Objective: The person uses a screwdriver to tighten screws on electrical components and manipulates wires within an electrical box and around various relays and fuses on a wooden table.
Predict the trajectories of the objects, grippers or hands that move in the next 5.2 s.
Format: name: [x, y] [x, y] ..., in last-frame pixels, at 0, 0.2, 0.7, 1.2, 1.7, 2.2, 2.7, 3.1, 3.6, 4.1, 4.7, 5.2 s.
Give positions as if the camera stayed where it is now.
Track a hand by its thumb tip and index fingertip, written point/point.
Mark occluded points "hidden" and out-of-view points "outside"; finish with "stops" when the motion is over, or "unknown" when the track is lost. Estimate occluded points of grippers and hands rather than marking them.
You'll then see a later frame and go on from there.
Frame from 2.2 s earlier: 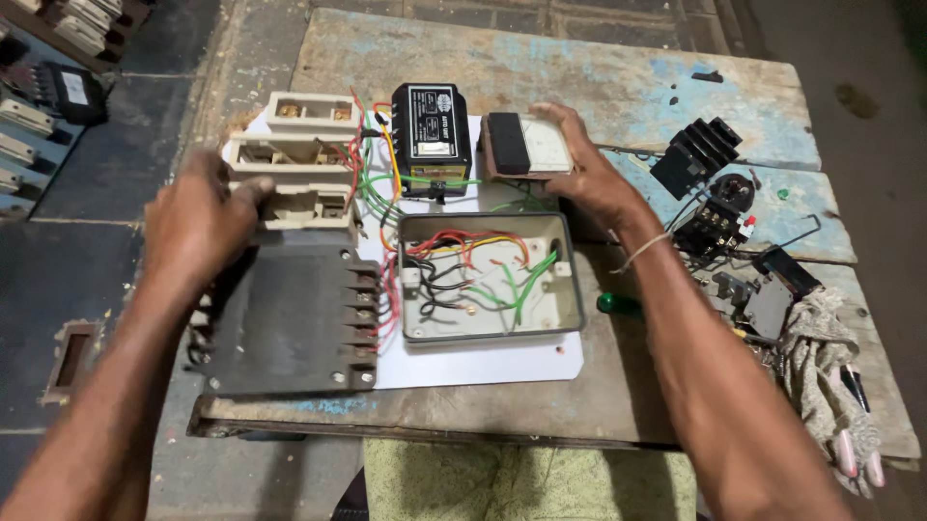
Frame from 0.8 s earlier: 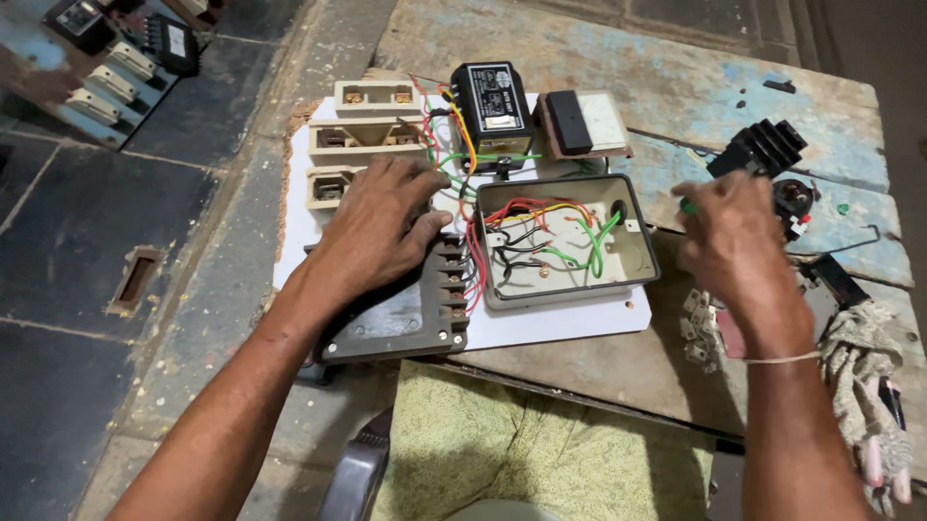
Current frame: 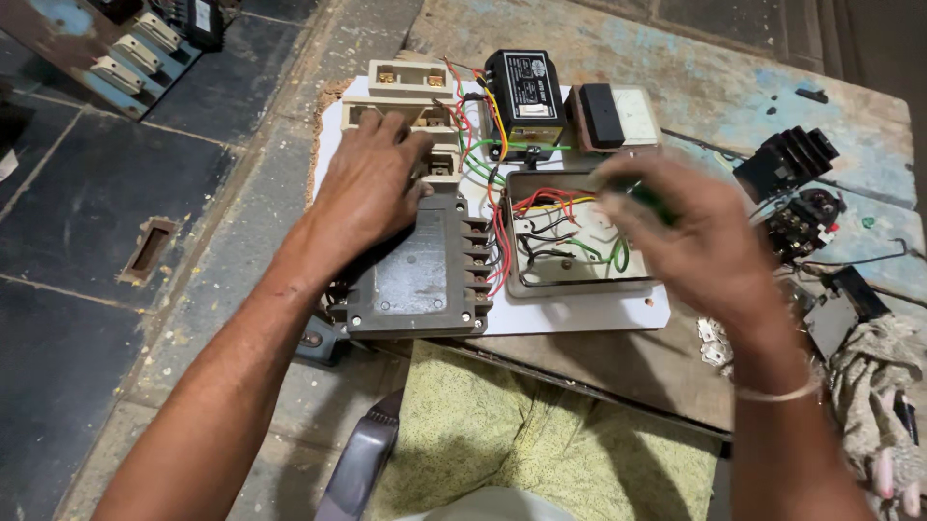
white electrical panel board with fuses and relays: [484, 195] [484, 195] [487, 195] [518, 185] [543, 217] [540, 210] [539, 220] [544, 230] [542, 232] [522, 227] stops
green-handled screwdriver with yellow shaft: [655, 201] [606, 279] [597, 304] [708, 221] [724, 225] [758, 164] [609, 189] [620, 157] [568, 139] [477, 108] [446, 113] [426, 113]
red and green wire pair: [458, 87] [458, 87] [457, 90] [420, 119] [422, 167] [428, 160] [433, 166] [455, 194] [442, 194] stops
left hand: [418, 191]/[422, 142] [428, 184]/[432, 137] [435, 189]/[413, 162] [493, 209]/[450, 204] [536, 241]/[524, 233] [459, 232]/[454, 198] [445, 254]/[454, 209] [424, 235]/[446, 200] [409, 217]/[423, 184] [414, 220]/[437, 199] [415, 216]/[436, 199] [426, 192]/[445, 173]
right hand: [597, 202]/[594, 181] [520, 281]/[547, 260] [529, 289]/[540, 285] [627, 214]/[635, 213] [651, 210]/[652, 210] [780, 45]/[782, 83] [693, 69]/[664, 126] [729, 48]/[687, 92] [667, 16]/[634, 59] [523, 3]/[510, 54] [505, 7]/[472, 59] [484, 14]/[459, 101]

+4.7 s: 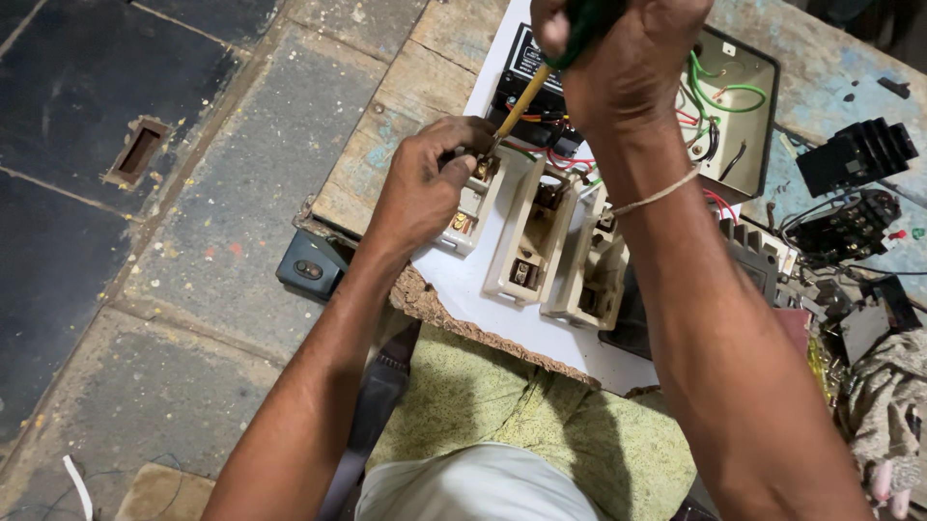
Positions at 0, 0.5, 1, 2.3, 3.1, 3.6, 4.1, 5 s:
green-handled screwdriver with yellow shaft: [558, 55] [545, 52] [534, 70] [519, 45] [511, 65] [572, 66] [566, 63] [530, 85]
left hand: [469, 167]/[496, 151] [490, 143]/[513, 124] [492, 132]/[523, 120] [495, 146]/[512, 131] [490, 148]/[509, 123] [465, 159]/[486, 145] [465, 171]/[490, 159] [487, 163]/[510, 137]
right hand: outside outside/[567, 43] outside/[548, 5] [500, 72]/[501, 22] [488, 116]/[485, 81] [529, 95]/[539, 79] [523, 97]/[542, 92] [503, 119]/[496, 101]

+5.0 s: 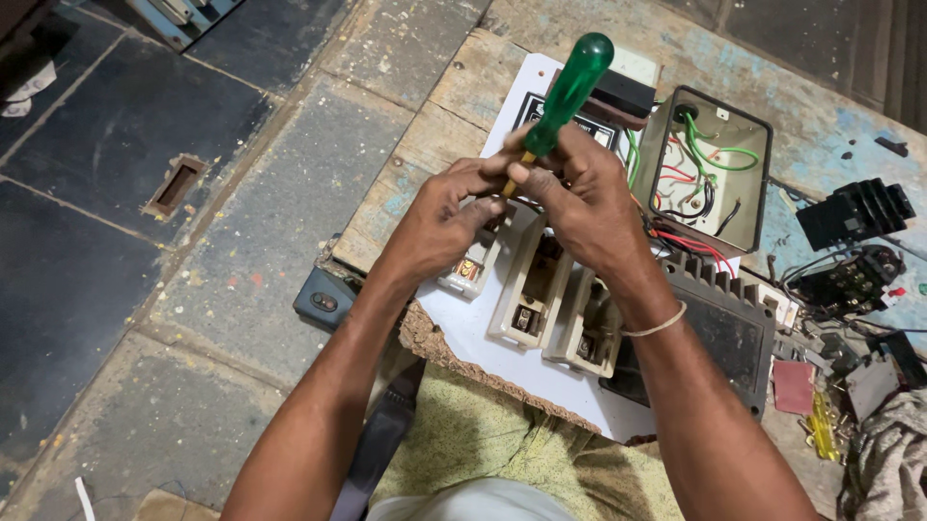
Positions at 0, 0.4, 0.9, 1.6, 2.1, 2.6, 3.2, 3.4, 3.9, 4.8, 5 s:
green-handled screwdriver with yellow shaft: [540, 139] [525, 133] [521, 135] [525, 139] [526, 132] [526, 129] [535, 130] [542, 126] [545, 125] [537, 136] [539, 139]
left hand: [497, 205]/[520, 183] [495, 204]/[510, 192] [497, 202]/[513, 192] [502, 205]/[512, 190] [497, 201]/[514, 187] [497, 199]/[514, 189] [476, 228]/[505, 205] [478, 230]/[498, 194] [473, 229]/[499, 189] stops
right hand: [514, 169]/[508, 152] [508, 179]/[508, 162] [510, 182]/[506, 161] [505, 178]/[501, 164] [513, 178]/[505, 160] [510, 178]/[509, 162] [508, 170]/[510, 160] [510, 166]/[514, 152] [512, 165]/[518, 153] [504, 175]/[504, 171] [512, 178]/[509, 173]

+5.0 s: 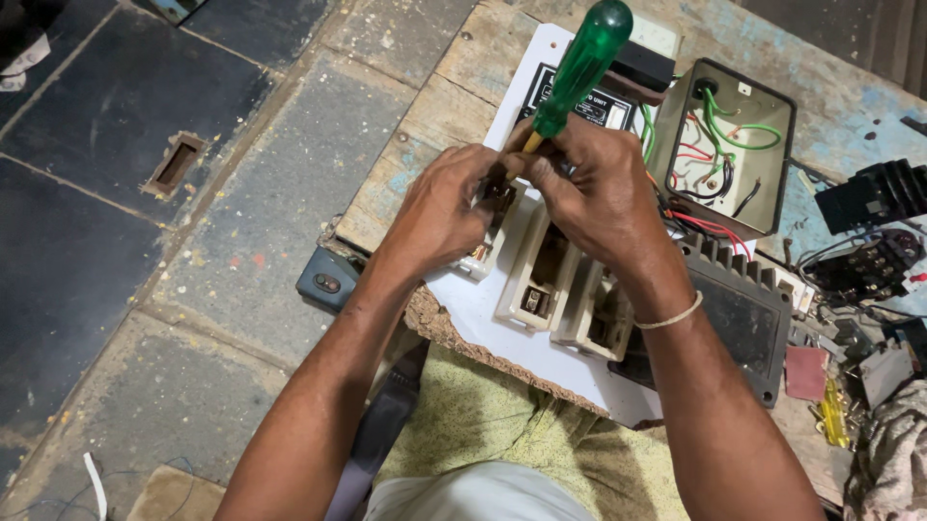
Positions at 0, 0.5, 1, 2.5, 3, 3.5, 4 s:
green-handled screwdriver with yellow shaft: [550, 116] [549, 126] [556, 108] [625, 92] [606, 95] [589, 100] [591, 102]
red and green wire pair: [535, 177] [535, 177] [535, 177] [535, 177] [535, 177] [519, 173] [506, 169]
left hand: [477, 211]/[510, 166] [469, 209]/[514, 169] [476, 211]/[513, 164] [499, 212]/[514, 172] [501, 212]/[514, 171] [504, 213]/[515, 161] [482, 171]/[502, 168]
right hand: [522, 157]/[519, 152] [520, 157]/[518, 156] [517, 157]/[524, 146] [548, 137]/[563, 131] [535, 143]/[547, 143] [532, 155]/[550, 167] [527, 150]/[536, 144]

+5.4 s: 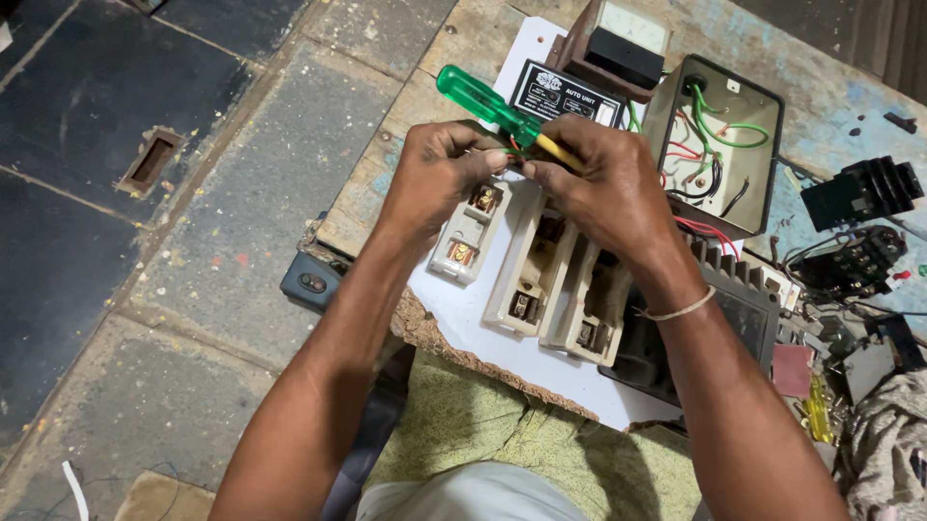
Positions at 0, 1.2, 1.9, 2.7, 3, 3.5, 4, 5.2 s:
green-handled screwdriver with yellow shaft: [530, 135] [530, 129] [540, 108] [539, 105] [536, 104] [522, 117] [518, 124] [515, 135]
left hand: [504, 159]/[511, 155] [499, 149]/[490, 163] [494, 152]/[486, 174] [503, 156]/[497, 153] [496, 164]/[494, 160] [498, 170]/[491, 175] [489, 176]/[474, 175] [497, 170]/[493, 158]
right hand: [536, 168]/[533, 153] [529, 159]/[532, 149] [520, 144]/[540, 157] [521, 148]/[534, 149] [521, 151]/[538, 146] [520, 160]/[533, 142] [535, 161]/[537, 139] [528, 167]/[536, 158]

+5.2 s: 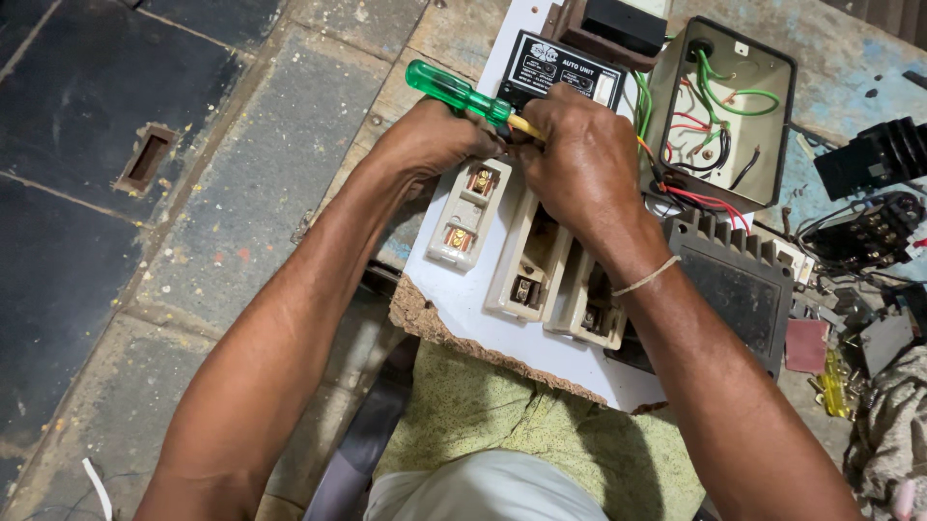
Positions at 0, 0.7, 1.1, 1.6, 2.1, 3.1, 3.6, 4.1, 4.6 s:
green-handled screwdriver with yellow shaft: [505, 116] [508, 112] [508, 108] [508, 110] [538, 86] [535, 88] [607, 53] [605, 51] [602, 61]
left hand: [490, 154]/[485, 141] [485, 146]/[479, 152] [489, 145]/[486, 143] [509, 135]/[480, 153] [488, 151]/[481, 153] [495, 151]/[482, 157] [485, 155]/[465, 150] [486, 148]/[491, 147] [485, 153]/[486, 149]
right hand: [521, 149]/[529, 138] [526, 146]/[528, 127] [523, 143]/[525, 124] [530, 143]/[528, 131] [533, 123]/[542, 124] [530, 116]/[537, 126] [605, 45]/[585, 65] [560, 83]/[566, 72] [550, 94]/[561, 86]

